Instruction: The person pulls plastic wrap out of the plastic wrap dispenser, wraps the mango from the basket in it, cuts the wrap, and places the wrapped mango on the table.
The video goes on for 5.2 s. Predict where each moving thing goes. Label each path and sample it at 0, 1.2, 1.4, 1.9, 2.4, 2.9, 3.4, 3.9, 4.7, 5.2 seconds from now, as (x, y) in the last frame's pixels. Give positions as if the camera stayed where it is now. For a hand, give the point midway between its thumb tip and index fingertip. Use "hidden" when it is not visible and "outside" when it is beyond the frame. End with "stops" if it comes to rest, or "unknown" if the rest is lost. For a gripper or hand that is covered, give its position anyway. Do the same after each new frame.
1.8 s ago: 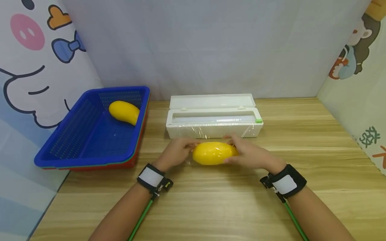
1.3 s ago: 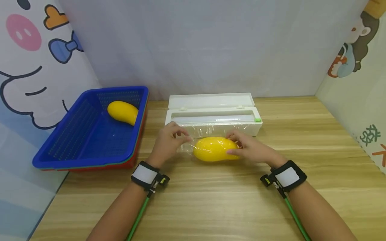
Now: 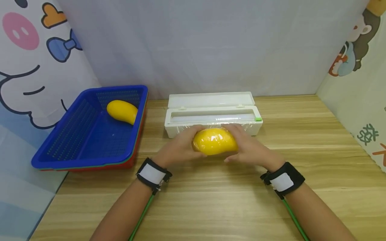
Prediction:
green slide cutter: (258, 119) (258, 119) (258, 119) (258, 119) (258, 119) (258, 119) (257, 121) (255, 121) (244, 121) hidden
left hand: (204, 142) (203, 139) (203, 137) (203, 136) (203, 132) (201, 136) (200, 137) (196, 137) stops
right hand: (218, 141) (220, 137) (221, 136) (220, 136) (224, 132) (223, 134) (252, 120) (250, 123) (238, 122) (233, 122)

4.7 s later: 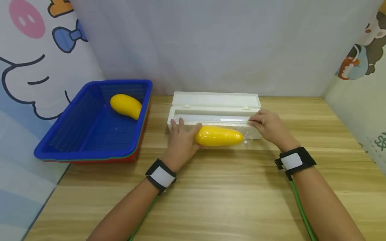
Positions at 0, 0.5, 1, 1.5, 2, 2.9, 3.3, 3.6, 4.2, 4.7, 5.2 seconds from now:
yellow mango: (219, 136) (218, 135) (217, 135) (214, 137) (213, 135) (211, 134) (211, 135) (212, 137) (210, 138) (206, 140) (203, 139)
clear plastic wrap sheet: (218, 135) (218, 134) (217, 133) (214, 136) (212, 134) (211, 133) (211, 134) (211, 136) (208, 137) (202, 138) (199, 138)
green slide cutter: (249, 122) hidden hidden hidden hidden (201, 119) (201, 119) (199, 119) hidden hidden hidden
left hand: (200, 135) (200, 135) (200, 135) (198, 135) (197, 136) (195, 136) (194, 136) (194, 137) stops
right hand: (243, 123) (238, 122) (232, 121) (214, 122) (197, 120) (210, 119) (200, 119) (198, 120) (189, 120) (178, 119) (171, 115)

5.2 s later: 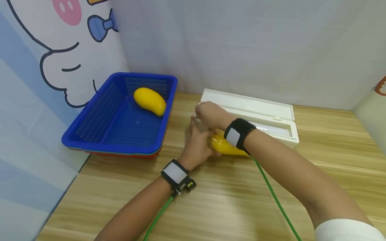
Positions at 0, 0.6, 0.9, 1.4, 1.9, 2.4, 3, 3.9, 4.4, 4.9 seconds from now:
yellow mango: (226, 145) (235, 147) (232, 146) (224, 140) (224, 141) (233, 140) (242, 143) (264, 131) (269, 137) (269, 144)
clear plastic wrap sheet: (222, 143) (233, 144) (230, 144) (222, 140) (220, 140) (228, 138) (236, 141) (260, 129) (261, 134) (262, 142)
left hand: (215, 143) (218, 144) (215, 142) (212, 134) (209, 134) (203, 131) (208, 141) (226, 119) unknown
right hand: (195, 117) (227, 124) (235, 131) (226, 141) (224, 144) (234, 145) (242, 146) (267, 136) (274, 139) (274, 147)

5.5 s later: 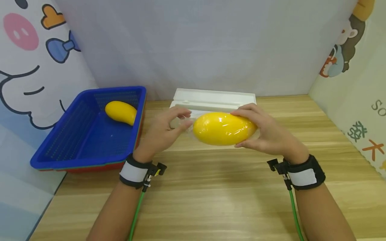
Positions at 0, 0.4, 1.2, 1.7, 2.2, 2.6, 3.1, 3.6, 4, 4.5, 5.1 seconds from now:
yellow mango: (224, 129) (222, 131) (221, 127) (217, 128) (214, 129) (209, 123) (211, 128) (212, 129) (213, 130) (213, 134) (207, 130)
clear plastic wrap sheet: (219, 128) (218, 130) (217, 126) (217, 128) (214, 129) (209, 123) (211, 128) (212, 129) (213, 130) (213, 134) (207, 130)
left hand: (188, 119) (190, 123) (186, 116) (202, 122) (200, 125) (198, 122) (198, 122) (196, 121) (198, 126) (199, 132) (194, 131)
right hand: (230, 131) (228, 133) (226, 130) (223, 130) (219, 131) (220, 126) (219, 132) (220, 128) (221, 127) (222, 129) (220, 130)

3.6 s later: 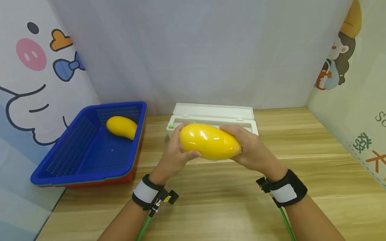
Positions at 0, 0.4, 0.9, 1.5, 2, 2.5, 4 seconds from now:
yellow mango: (210, 141) (212, 143) (211, 146) (205, 143) (207, 146) (213, 138) (206, 161)
clear plastic wrap sheet: (210, 141) (212, 143) (211, 146) (205, 143) (207, 146) (213, 138) (206, 161)
left hand: (194, 134) (196, 138) (197, 144) (192, 144) (197, 147) (186, 130) (200, 160)
right hand: (218, 140) (219, 139) (220, 141) (218, 142) (213, 145) (219, 136) (207, 162)

